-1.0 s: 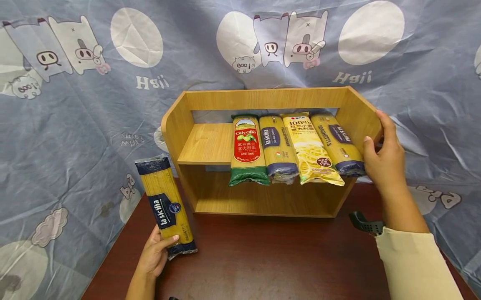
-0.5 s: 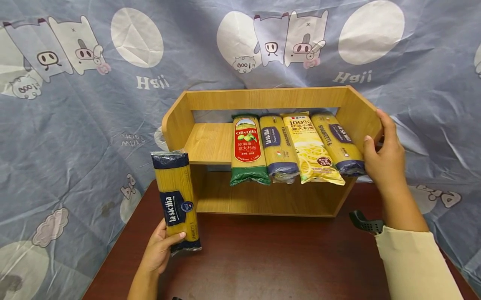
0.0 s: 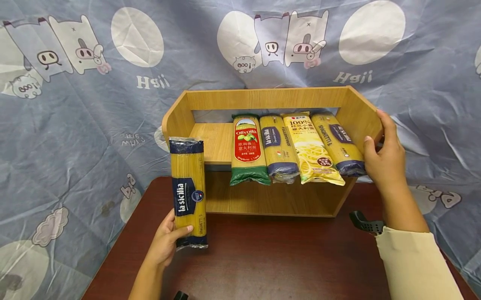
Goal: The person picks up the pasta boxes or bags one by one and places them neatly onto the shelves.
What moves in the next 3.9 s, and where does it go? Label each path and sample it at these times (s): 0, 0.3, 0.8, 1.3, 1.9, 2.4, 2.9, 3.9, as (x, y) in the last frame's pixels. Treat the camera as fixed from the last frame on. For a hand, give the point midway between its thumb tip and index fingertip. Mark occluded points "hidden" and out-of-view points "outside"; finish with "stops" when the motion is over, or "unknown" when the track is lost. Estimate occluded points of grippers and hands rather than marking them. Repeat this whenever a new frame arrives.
blue and yellow La Sicilia spaghetti bag: (189, 193) (193, 187) (200, 183) (204, 177) (207, 166) (210, 159) (211, 159) (215, 152)
left hand: (197, 216) (201, 211) (206, 206) (209, 198) (209, 181) (209, 170) (197, 175) (207, 175)

